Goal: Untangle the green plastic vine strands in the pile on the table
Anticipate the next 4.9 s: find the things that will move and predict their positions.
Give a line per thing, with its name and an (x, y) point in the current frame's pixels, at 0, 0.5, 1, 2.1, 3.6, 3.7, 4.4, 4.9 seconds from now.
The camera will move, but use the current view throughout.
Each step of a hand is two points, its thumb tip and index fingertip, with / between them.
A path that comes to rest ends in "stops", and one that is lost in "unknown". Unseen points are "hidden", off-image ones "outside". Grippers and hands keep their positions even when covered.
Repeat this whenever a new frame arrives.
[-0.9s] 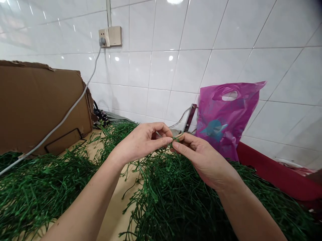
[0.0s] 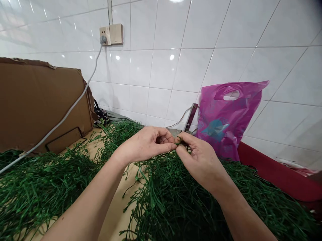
green plastic vine sprig: (172, 147) (167, 137) (171, 142) (169, 141) (169, 144) (171, 142) (154, 160) (149, 164)
left hand: (177, 147)/(171, 150) (169, 132)/(165, 136) (175, 138)/(170, 141) (176, 135)/(172, 138) (174, 140)/(169, 144) (174, 140)/(166, 145) (154, 155)/(147, 170) (149, 151)/(149, 167)
right hand: (180, 147)/(179, 151) (189, 137)/(182, 133) (177, 139)/(175, 142) (197, 138)/(191, 138) (177, 143)/(174, 144) (176, 142)/(175, 145) (166, 149)/(167, 151) (166, 151)/(163, 143)

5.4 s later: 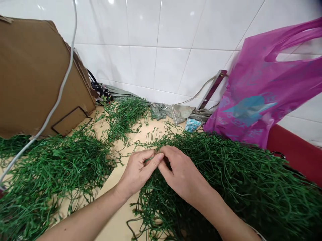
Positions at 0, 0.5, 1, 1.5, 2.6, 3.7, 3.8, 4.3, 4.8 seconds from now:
green plastic vine sprig: (157, 161) (150, 155) (154, 160) (164, 144) (164, 163) (170, 165) (172, 166) (158, 167) (170, 168)
left hand: (160, 154)/(146, 167) (139, 135)/(147, 150) (149, 138)/(156, 145) (155, 147)/(159, 143) (161, 150)/(160, 153) (169, 150)/(166, 159) (170, 150)/(166, 158) (159, 150)/(155, 160) (169, 151)/(162, 159)
right hand: (161, 157)/(160, 165) (174, 149)/(174, 158) (157, 156)/(152, 150) (178, 138)/(176, 137) (166, 149)/(166, 152) (178, 146)/(180, 150) (182, 144)/(185, 149) (233, 125)/(232, 127) (178, 152)/(174, 157)

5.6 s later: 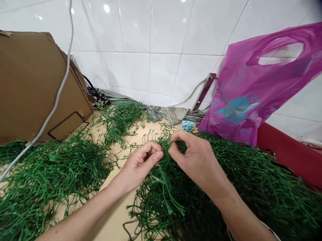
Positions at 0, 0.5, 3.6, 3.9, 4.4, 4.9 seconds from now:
green plastic vine sprig: (163, 167) (158, 167) (185, 124) (201, 119) (182, 113) (191, 118)
left hand: (161, 151)/(159, 159) (155, 147)/(154, 156) (197, 120)/(186, 113) (205, 117)/(197, 118) (182, 94)/(181, 108) (195, 105)/(192, 117)

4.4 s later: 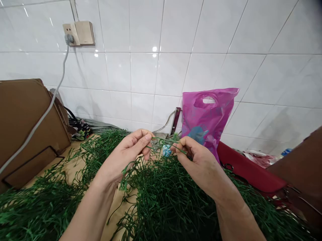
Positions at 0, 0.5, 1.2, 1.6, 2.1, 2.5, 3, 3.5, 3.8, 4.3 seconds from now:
green plastic vine sprig: (155, 146) (162, 150) (164, 154) (162, 162) (146, 146) (152, 144) (156, 145) (159, 149) (160, 150) (147, 151)
left hand: (153, 134)/(154, 143) (162, 141)/(162, 149) (165, 156)/(166, 154) (171, 156)/(163, 173) (150, 125)/(152, 146) (158, 135)/(171, 134) (167, 144)/(167, 148) (166, 151)/(163, 146) (164, 151)/(159, 159) (154, 144)/(145, 164)
right hand: (179, 153)/(175, 153) (170, 152)/(163, 145) (168, 152)/(165, 149) (164, 157)/(167, 173) (181, 181)/(179, 199) (172, 157)/(170, 154) (165, 150)/(167, 153) (161, 150)/(163, 153) (166, 152)/(166, 160) (183, 164)/(178, 177)

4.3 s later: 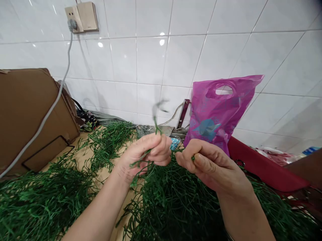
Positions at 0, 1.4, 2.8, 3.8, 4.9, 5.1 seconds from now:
green plastic vine sprig: (155, 142) (162, 141) hidden hidden hidden hidden
green plastic vine sprig: hidden hidden hidden (177, 142) (167, 133) (167, 135)
left hand: (163, 134)/(152, 155) (173, 133)/(171, 135) (152, 117)/(162, 122) (170, 147)/(177, 130) (173, 154)/(169, 144) (167, 159)/(172, 142)
right hand: (196, 157)/(188, 171) (170, 142)/(174, 154) (158, 194)/(161, 183) (162, 144)/(165, 154) (181, 132)/(179, 121) (178, 133)/(178, 124)

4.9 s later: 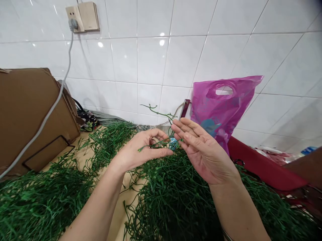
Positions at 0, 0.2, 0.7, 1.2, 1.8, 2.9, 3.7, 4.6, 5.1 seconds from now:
green plastic vine sprig: (169, 133) (169, 134) (164, 136) (165, 139) (157, 147) (162, 151) (163, 151) (166, 149) (160, 149)
left hand: (174, 154)/(170, 143) (169, 158)/(174, 142) (164, 137)/(161, 137) (166, 153)/(167, 143) (154, 126)/(160, 143) (161, 151)/(154, 156) (166, 150)/(157, 151) (166, 150)/(162, 157) (167, 141)/(164, 143)
right hand: (183, 131)/(181, 121) (180, 132)/(179, 124) (178, 137)/(180, 131) (172, 138)/(171, 139) (172, 141)/(165, 141) (168, 152)/(167, 155) (166, 148)/(165, 150) (175, 156)/(173, 163) (165, 150)/(165, 145)

